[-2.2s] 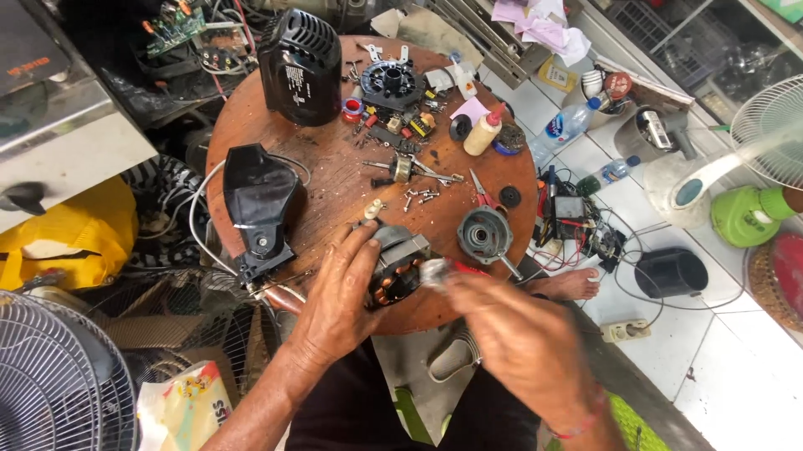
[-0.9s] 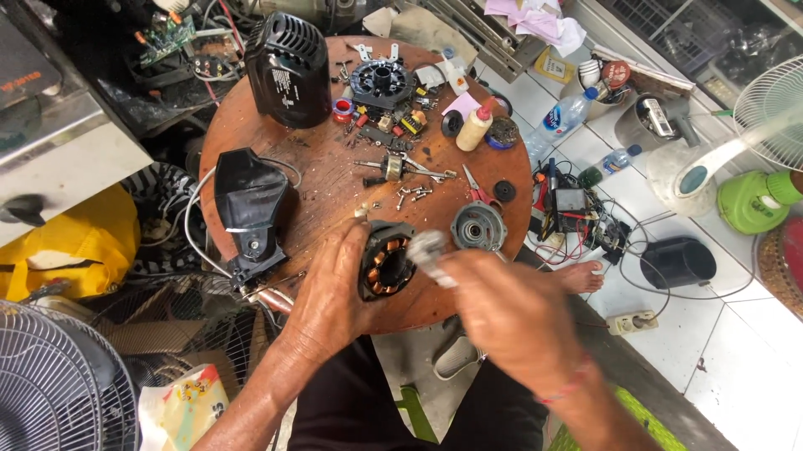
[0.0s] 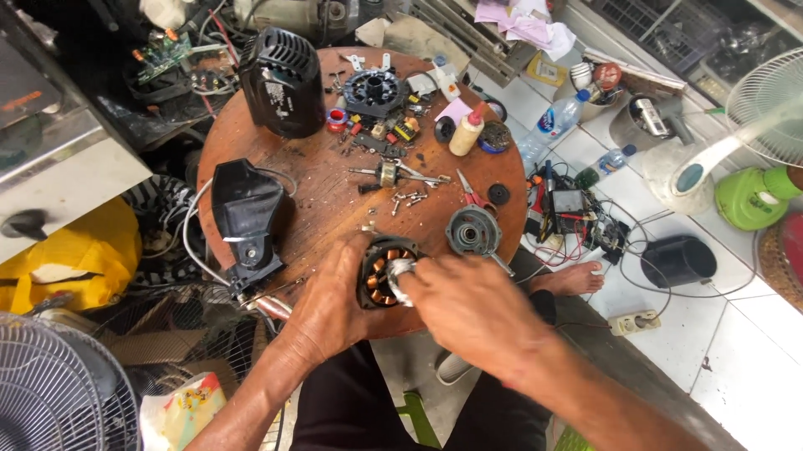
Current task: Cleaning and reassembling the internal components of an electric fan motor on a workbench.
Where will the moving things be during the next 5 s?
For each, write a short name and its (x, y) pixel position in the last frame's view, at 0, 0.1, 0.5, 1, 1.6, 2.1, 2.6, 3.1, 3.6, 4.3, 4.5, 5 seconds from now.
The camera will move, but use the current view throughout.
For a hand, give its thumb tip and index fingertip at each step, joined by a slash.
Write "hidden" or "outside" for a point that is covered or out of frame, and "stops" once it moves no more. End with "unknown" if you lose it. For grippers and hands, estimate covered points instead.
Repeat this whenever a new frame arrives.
copper-wound motor stator with wires: (388, 273) (378, 271) (372, 274) (375, 278) (355, 258) (358, 255) (353, 250) (347, 255) (333, 265) (320, 277) (331, 274) (329, 276)
gray motor end cover with plastic gearbox: (384, 242) (376, 244) (372, 261) (377, 267) (361, 255) (362, 254) (376, 244) (371, 249) (353, 249) (378, 235) (396, 223) (417, 241)
crumpled white tissue: (400, 277) (423, 264) (439, 276) (395, 237) (454, 276) (409, 252) (396, 233) (383, 226) (355, 240) (400, 203) (435, 198) (459, 216)
left hand: (410, 321)/(374, 234) (378, 309)/(362, 235) (387, 309)/(348, 233) (395, 316)/(349, 239) (384, 294)/(333, 233) (394, 289)/(337, 218) (374, 258)/(340, 235) (359, 243)/(334, 231) (326, 253)/(331, 236) (289, 266)/(307, 246) (303, 261)/(316, 244) (293, 273)/(303, 250)
right hand: (433, 298)/(412, 287) (446, 295)/(426, 265) (457, 300)/(445, 271) (413, 238)/(401, 219) (457, 288)/(449, 287) (410, 250)/(396, 281) (390, 238)/(385, 265) (378, 242)/(381, 239) (353, 261)/(365, 243) (406, 217)/(404, 216) (435, 215)/(430, 217) (458, 233)/(452, 234)

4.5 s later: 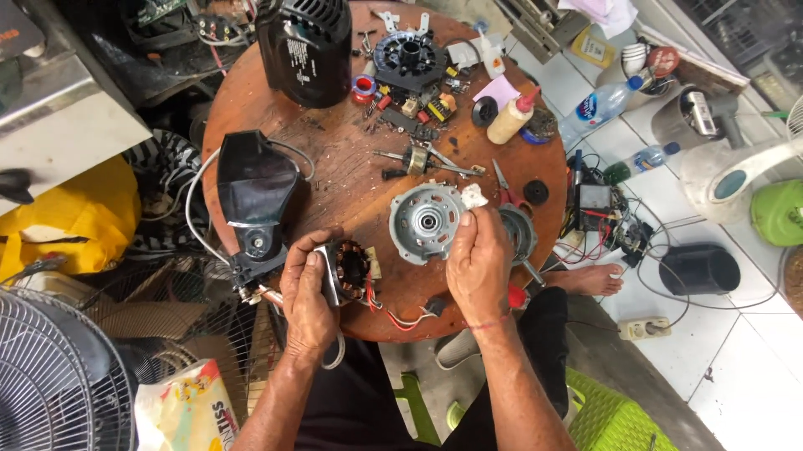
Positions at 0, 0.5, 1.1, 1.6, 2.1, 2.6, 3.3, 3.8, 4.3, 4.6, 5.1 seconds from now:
copper-wound motor stator with wires: (346, 271) (343, 269) (352, 273) (350, 280) (350, 280) (350, 280) (350, 280) (350, 280) (343, 270) (347, 273) (372, 296)
gray motor end cover with plastic gearbox: (425, 222) (446, 242) (448, 267) (427, 329) (415, 325) (414, 341) (363, 214) (350, 211) (340, 210) stops
crumpled white tissue: (473, 197) (497, 219) (508, 239) (489, 313) (493, 374) (494, 380) (495, 385) (429, 345) (377, 294) (384, 289) (406, 298)
left hand: (317, 257)/(333, 237) (304, 265)/(317, 241) (352, 279)/(341, 240) (389, 284)/(456, 276) (389, 284)/(447, 282) (401, 329)/(436, 291) (390, 224)/(343, 178) (391, 211)/(361, 142) (359, 307)/(303, 251) (363, 301)/(313, 251) (385, 335)/(356, 286)
right hand: (472, 217)/(464, 218) (494, 239)/(485, 238) (505, 260)/(478, 264) (521, 329)/(504, 313) (504, 370)/(516, 358) (415, 354)/(410, 338) (511, 385)/(507, 373) (438, 346)/(434, 336) (389, 279)/(387, 276) (401, 272)/(393, 271) (420, 305)/(415, 291)

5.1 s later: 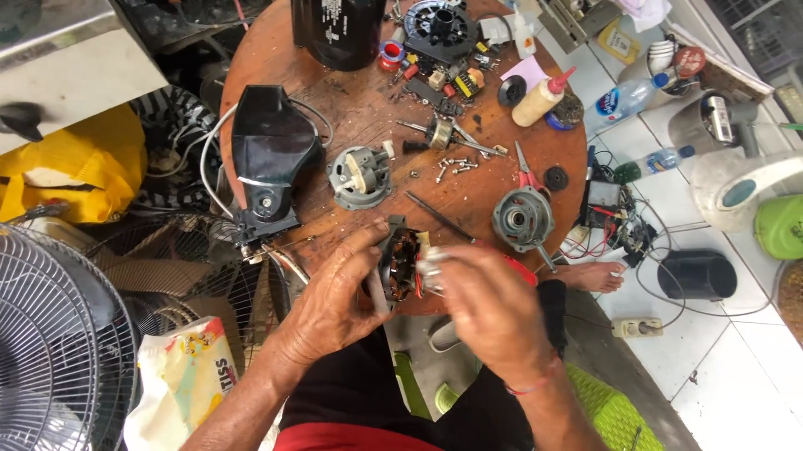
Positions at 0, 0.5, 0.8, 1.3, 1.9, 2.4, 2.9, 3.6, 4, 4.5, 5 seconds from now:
copper-wound motor stator with wires: (395, 264) (403, 275) (412, 287) (409, 294) (397, 292) (386, 290) (403, 290) (411, 291) (413, 300) (413, 316) (393, 280)
crumpled white tissue: (430, 269) (459, 287) (433, 255) (455, 291) (436, 295) (441, 284) (435, 290) (428, 298) (446, 317) (460, 318) (473, 318)
left hand: (403, 306)/(380, 254) (400, 323)/(383, 253) (416, 336)/(396, 258) (422, 340)/(391, 258) (396, 342)/(390, 253) (375, 332)/(385, 243) (408, 327)/(388, 251) (413, 336)/(394, 254) (412, 343)/(397, 264) (413, 355)/(415, 281) (395, 332)/(359, 240)
right hand: (444, 278)/(440, 263) (475, 291)/(463, 273) (443, 273)/(436, 273) (452, 297)/(467, 277) (429, 296)/(445, 287) (448, 289)/(442, 256) (422, 305)/(410, 281) (456, 302)/(451, 282) (455, 320)/(456, 300) (444, 336)/(434, 337) (481, 323)/(477, 303)

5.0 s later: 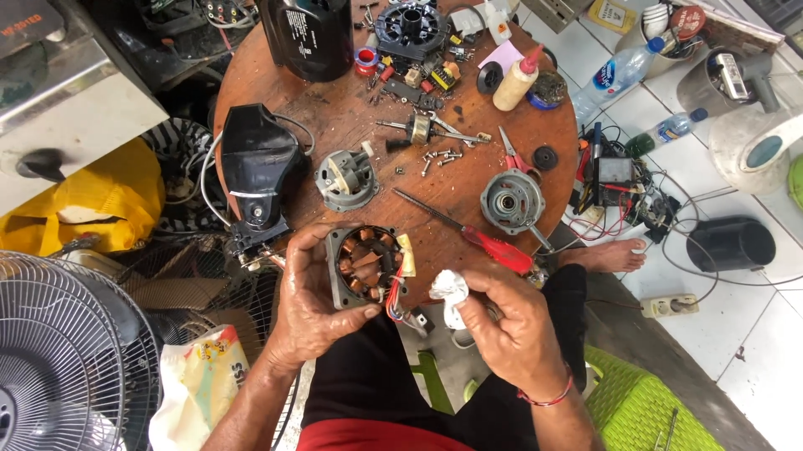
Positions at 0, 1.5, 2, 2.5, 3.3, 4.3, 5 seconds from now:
copper-wound motor stator with wires: (365, 264) (370, 270) (377, 267) (375, 270) (397, 270) (388, 259) (415, 233)
crumpled white tissue: (449, 294) (406, 311) (433, 311) (394, 312) (444, 235) (420, 308) (461, 271)
left hand: (373, 313)/(332, 231) (369, 315)/(341, 233) (397, 314)/(348, 236) (394, 312)/(353, 242) (403, 307)/(374, 245) (406, 292)/(369, 223) (442, 299)/(435, 243)
right hand: (456, 298)/(453, 279) (418, 308)/(409, 303) (445, 310)/(439, 306) (407, 306)/(395, 305) (454, 228)/(458, 242) (430, 306)/(433, 302) (459, 278)/(469, 276)

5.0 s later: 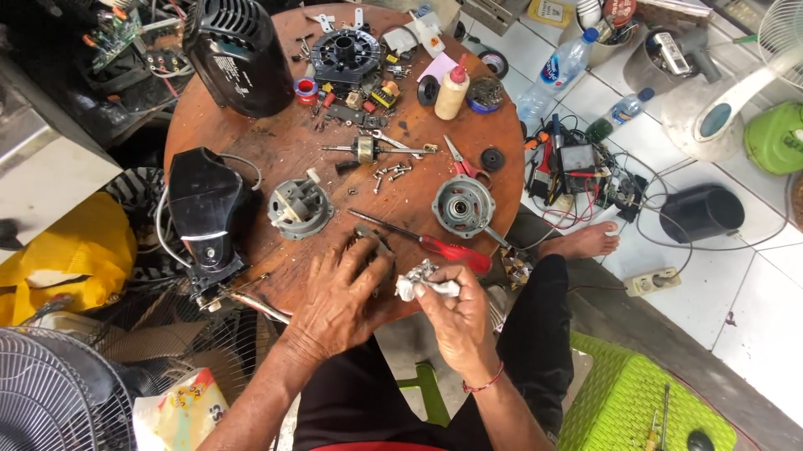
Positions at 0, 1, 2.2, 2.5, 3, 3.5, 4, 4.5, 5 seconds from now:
copper-wound motor stator with wires: (370, 251) (360, 272) (341, 266) (335, 294) (329, 288) (337, 322) (327, 316) (326, 281) (329, 268)
crumpled white tissue: (420, 282) (355, 250) (426, 284) (375, 286) (393, 290) (349, 290) (402, 300) (397, 361) (400, 265)
left hand: (407, 311)/(390, 258) (385, 301)/(335, 227) (332, 270)/(308, 226) (296, 271)/(302, 248) (342, 290)/(332, 263) (344, 337)/(323, 302) (332, 323)/(307, 305) (333, 263)/(326, 262) (329, 254)/(314, 254)
right hand: (419, 289)/(429, 285) (366, 248)/(360, 239) (429, 285)/(424, 264) (375, 293)/(378, 281) (393, 296)/(390, 290) (354, 296)/(346, 282) (406, 297)/(405, 299) (402, 356)/(399, 365) (406, 267)/(410, 267)

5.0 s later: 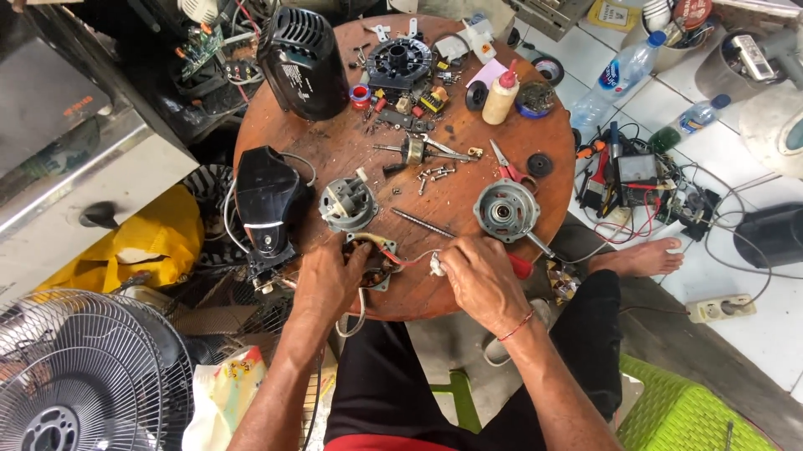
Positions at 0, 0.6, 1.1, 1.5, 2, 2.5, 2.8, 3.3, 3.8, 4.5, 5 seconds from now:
gray motor end cover with plastic gearbox: (348, 203) (348, 203) (357, 193) (357, 176) (385, 245) (406, 295) (414, 297) (405, 309) (421, 356) (421, 368) (402, 295)
crumpled white tissue: (437, 263) (381, 334) (468, 364) (478, 350) (461, 335) (474, 289) (418, 339) (405, 372) (454, 317) (470, 357) (429, 348)
left hand: (370, 248)/(356, 247) (288, 276)/(424, 246) (373, 211)/(336, 177) (365, 192)/(338, 150) (343, 225)/(398, 213) (361, 256)/(400, 245) (416, 294)/(419, 251) (401, 293)/(403, 262) (392, 384)/(400, 276) (397, 367)/(412, 300) (345, 260)/(407, 235)
right hand: (442, 266)/(446, 266) (383, 335)/(375, 330) (481, 363)/(468, 356) (488, 347)/(476, 332) (470, 346)/(459, 325) (488, 298)/(483, 275) (447, 326)/(430, 311) (416, 370)/(403, 372) (466, 322)/(457, 299) (477, 348)/(466, 342) (440, 339)/(439, 343)

